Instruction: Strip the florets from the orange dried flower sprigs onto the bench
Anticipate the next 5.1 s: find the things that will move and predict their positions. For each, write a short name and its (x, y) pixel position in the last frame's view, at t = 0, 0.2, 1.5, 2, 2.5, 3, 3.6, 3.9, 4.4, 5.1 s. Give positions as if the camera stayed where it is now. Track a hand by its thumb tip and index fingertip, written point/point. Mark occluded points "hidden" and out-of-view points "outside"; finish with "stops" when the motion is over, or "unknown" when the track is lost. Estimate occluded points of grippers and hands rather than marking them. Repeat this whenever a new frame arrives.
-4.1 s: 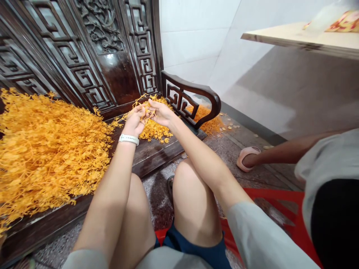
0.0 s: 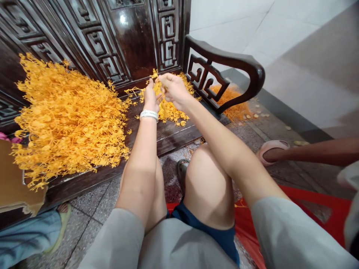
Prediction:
orange flower sprig: (150, 84) (150, 85) (161, 83) (166, 75) (172, 73) (173, 67) (167, 73) (165, 76) (157, 63) (141, 65)
left hand: (149, 72)/(157, 80) (149, 69)/(161, 79) (175, 87)/(167, 76) (161, 71)/(160, 72) (166, 65)/(170, 74) (177, 69)/(176, 80) (175, 80)/(170, 86) (175, 84)/(170, 88) (157, 63)/(164, 66) (135, 61)/(139, 62)
right hand: (153, 72)/(160, 82) (161, 79)/(166, 85) (194, 58)/(188, 73) (170, 65)/(172, 82) unknown

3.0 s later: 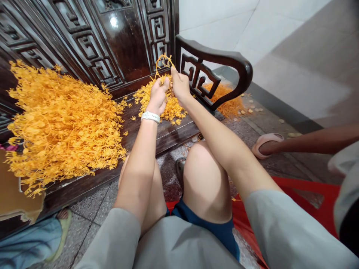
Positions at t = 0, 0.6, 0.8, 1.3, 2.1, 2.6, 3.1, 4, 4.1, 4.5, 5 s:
orange flower sprig: (163, 67) (158, 73) (156, 76) (147, 64) (132, 66) (112, 76) (114, 82) (121, 85) (120, 83) (125, 82) (126, 83)
left hand: (167, 68)/(168, 79) (166, 80)/(162, 86) (167, 84)/(162, 88) (147, 64)/(154, 66) (126, 63)/(129, 64) (121, 75)/(116, 75) (125, 81)/(119, 82) (128, 80)/(128, 82) (123, 76)/(126, 80) (124, 73)/(127, 81) (135, 85)/(129, 87)
right hand: (168, 60)/(171, 80) (160, 65)/(163, 82) (162, 70)/(166, 84) (180, 46)/(182, 69) (147, 88)/(140, 78) (133, 77)/(129, 85) (112, 82)/(122, 89) (119, 75)/(126, 90) (119, 74)/(125, 88) (127, 67)/(135, 85) (124, 73)/(134, 91)

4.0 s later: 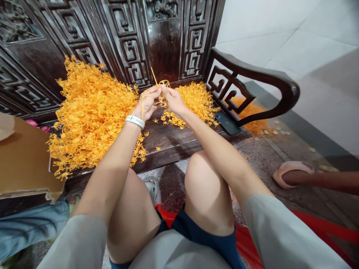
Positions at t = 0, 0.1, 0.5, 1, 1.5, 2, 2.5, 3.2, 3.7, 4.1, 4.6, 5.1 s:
orange flower sprig: (156, 90) (156, 88) (160, 88) (162, 89) (164, 90) (155, 82) (161, 89) (159, 82) (238, 115) (258, 149) hidden hidden
left hand: (164, 85)/(163, 87) (160, 82)/(161, 86) (162, 79)/(162, 86) (170, 92)/(164, 93) (174, 95)/(165, 95) (165, 95)/(158, 90) (164, 88)/(162, 89) (161, 89)/(159, 89) (141, 85)/(141, 85) unknown
right hand: (158, 81)/(159, 95) (158, 79)/(158, 93) (167, 74)/(169, 92) (163, 79)/(167, 97) (166, 80)/(167, 95) (172, 72)/(180, 93) (185, 95)/(186, 98) (171, 80)/(177, 84) (239, 118)/(245, 111) (293, 151)/(300, 147) (248, 164)/(253, 162) (155, 149)/(157, 145)

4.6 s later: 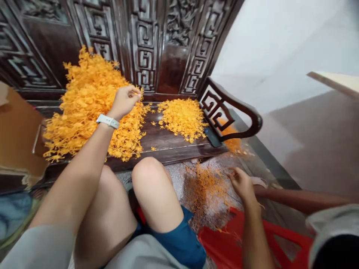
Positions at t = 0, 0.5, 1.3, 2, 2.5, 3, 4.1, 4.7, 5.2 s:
orange flower sprig: hidden hidden hidden (152, 126) (191, 119) (207, 114) (174, 125) (164, 107) (161, 106)
left hand: (140, 96)/(141, 96) (133, 120)/(133, 114) (138, 118)/(134, 116) (143, 125)/(138, 126) (136, 115)/(132, 121) unknown
right hand: (225, 172)/(228, 171) (151, 149)/(153, 145) (156, 136)/(156, 135) (162, 118)/(166, 120) (199, 112)/(206, 116) (211, 112)/(217, 115) (186, 111)/(187, 110) (190, 117)/(190, 112) (180, 123)/(179, 123)

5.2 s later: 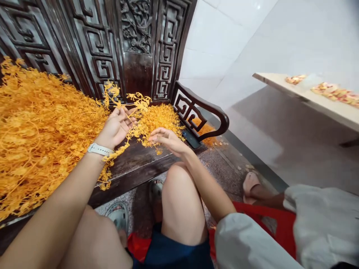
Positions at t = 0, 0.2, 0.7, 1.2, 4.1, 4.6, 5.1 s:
orange flower sprig: (128, 120) (136, 127) (135, 127) (128, 127) (118, 116) (115, 116) (112, 115)
left hand: (125, 108)/(125, 111) (140, 114)/(137, 119) (144, 121)/(143, 127) (134, 122)/(132, 132) (125, 116)/(122, 122) unknown
right hand: (152, 137)/(152, 136) (159, 133)/(157, 135) (151, 113)/(151, 116) (137, 124)/(143, 126) (126, 129)/(140, 140) (149, 102)/(145, 116) (145, 188)/(156, 184)

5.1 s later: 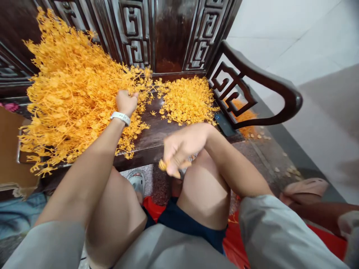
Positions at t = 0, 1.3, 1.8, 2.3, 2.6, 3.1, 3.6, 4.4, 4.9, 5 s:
orange flower sprig: (141, 87) (160, 92) (143, 87) (147, 86) (153, 90) (156, 115) hidden hidden hidden hidden
left hand: (141, 96)/(135, 99) (158, 95)/(150, 101) (146, 90)/(142, 97) (148, 94)/(145, 99) (150, 98)/(145, 103) (152, 119)/(149, 121) (153, 128)/(148, 121) (177, 96)/(171, 85) (189, 110)/(176, 117) (189, 110)/(175, 117)
right hand: (171, 174)/(183, 171) (170, 93)/(179, 97) (141, 146)/(147, 146) (179, 82)/(181, 87) (169, 101)/(170, 99) (199, 83)/(199, 83) (213, 58)/(210, 59) (179, 103)/(185, 98) (179, 106)/(183, 106) (175, 104)/(181, 104)

